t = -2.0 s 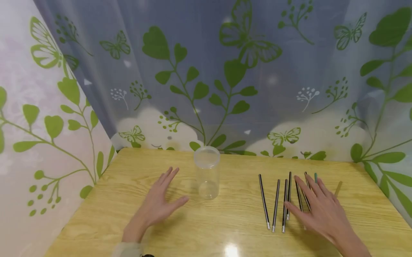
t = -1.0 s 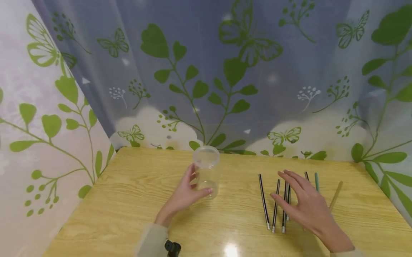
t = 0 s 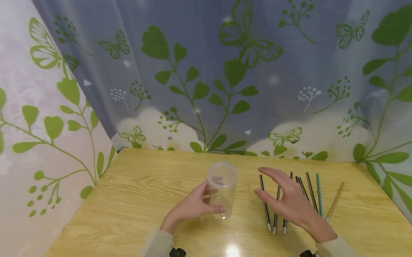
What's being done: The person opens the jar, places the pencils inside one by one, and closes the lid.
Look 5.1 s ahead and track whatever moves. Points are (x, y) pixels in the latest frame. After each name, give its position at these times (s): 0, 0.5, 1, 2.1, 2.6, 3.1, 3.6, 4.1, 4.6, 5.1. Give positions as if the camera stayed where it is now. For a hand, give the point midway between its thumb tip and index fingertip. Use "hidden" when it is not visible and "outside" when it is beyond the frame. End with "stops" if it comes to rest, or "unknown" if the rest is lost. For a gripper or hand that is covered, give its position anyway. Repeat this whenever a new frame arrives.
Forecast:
right hand: (255, 177) (234, 174) (224, 173) (219, 176) (226, 174) (230, 171) (227, 171) (229, 173) (228, 171) (229, 167)

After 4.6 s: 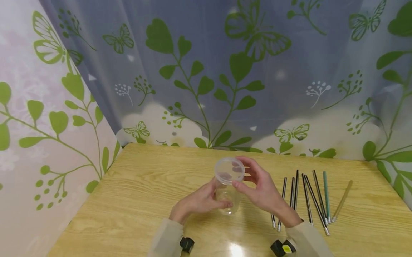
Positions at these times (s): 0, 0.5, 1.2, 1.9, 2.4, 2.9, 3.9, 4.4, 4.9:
clear plastic jar: (229, 190) (229, 189) (228, 190) (228, 188) (223, 183) stops
round translucent jar lid: (230, 170) (230, 169) (230, 170) (229, 168) (223, 163) stops
left hand: (231, 183) (230, 183) (231, 183) (230, 183) (225, 179) (225, 177) stops
right hand: (233, 168) (234, 165) (232, 169) (234, 163) (227, 163) (228, 164) (223, 166) stops

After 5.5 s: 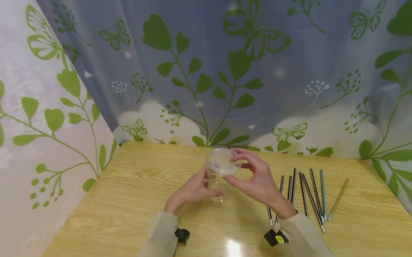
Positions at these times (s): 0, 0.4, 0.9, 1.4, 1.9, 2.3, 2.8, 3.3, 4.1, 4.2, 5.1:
round translucent jar lid: (225, 161) (231, 166) (237, 171) (241, 180) (240, 199) (233, 215) (234, 224) (234, 227) stops
right hand: (228, 167) (232, 171) (238, 177) (242, 187) (242, 204) (238, 217) (237, 225) (234, 227) (232, 228) (232, 226) (262, 195)

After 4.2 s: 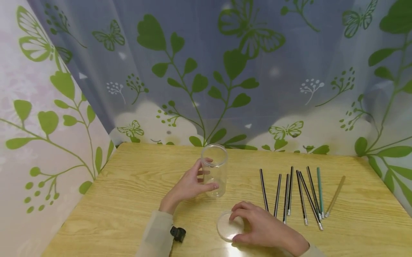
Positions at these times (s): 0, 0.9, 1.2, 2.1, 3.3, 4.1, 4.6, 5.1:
black pencil with white eraser: (301, 198) (301, 198) (301, 198) (301, 198) (303, 197) (303, 181) (303, 168) (302, 154)
right hand: (230, 226) (260, 194) (274, 184) (295, 183) (295, 182) (299, 169) (300, 157) (300, 147)

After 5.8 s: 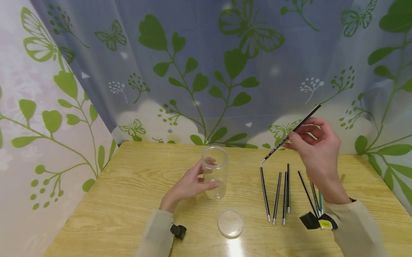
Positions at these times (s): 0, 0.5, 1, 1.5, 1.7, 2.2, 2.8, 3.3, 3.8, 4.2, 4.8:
black pencil with white eraser: (291, 133) (276, 129) (263, 127) (248, 133) (244, 136) (236, 143) (232, 145) (222, 156) (218, 167) stops
right hand: (290, 130) (278, 126) (265, 123) (250, 129) (246, 131) (238, 138) (240, 133) (234, 138) (225, 152) stops

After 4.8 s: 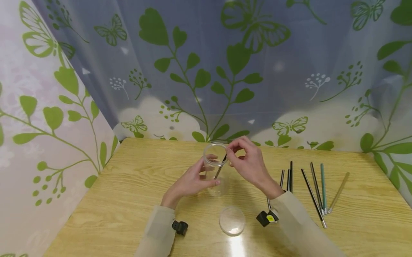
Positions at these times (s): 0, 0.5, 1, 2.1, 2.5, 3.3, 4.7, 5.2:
black pencil with white eraser: (268, 193) (268, 193) (268, 193) (268, 193) (268, 193) (267, 192) (277, 166) (275, 153)
right hand: (226, 150) (225, 154) (226, 153) (255, 161) (260, 167) (261, 174) (282, 146) (283, 134)

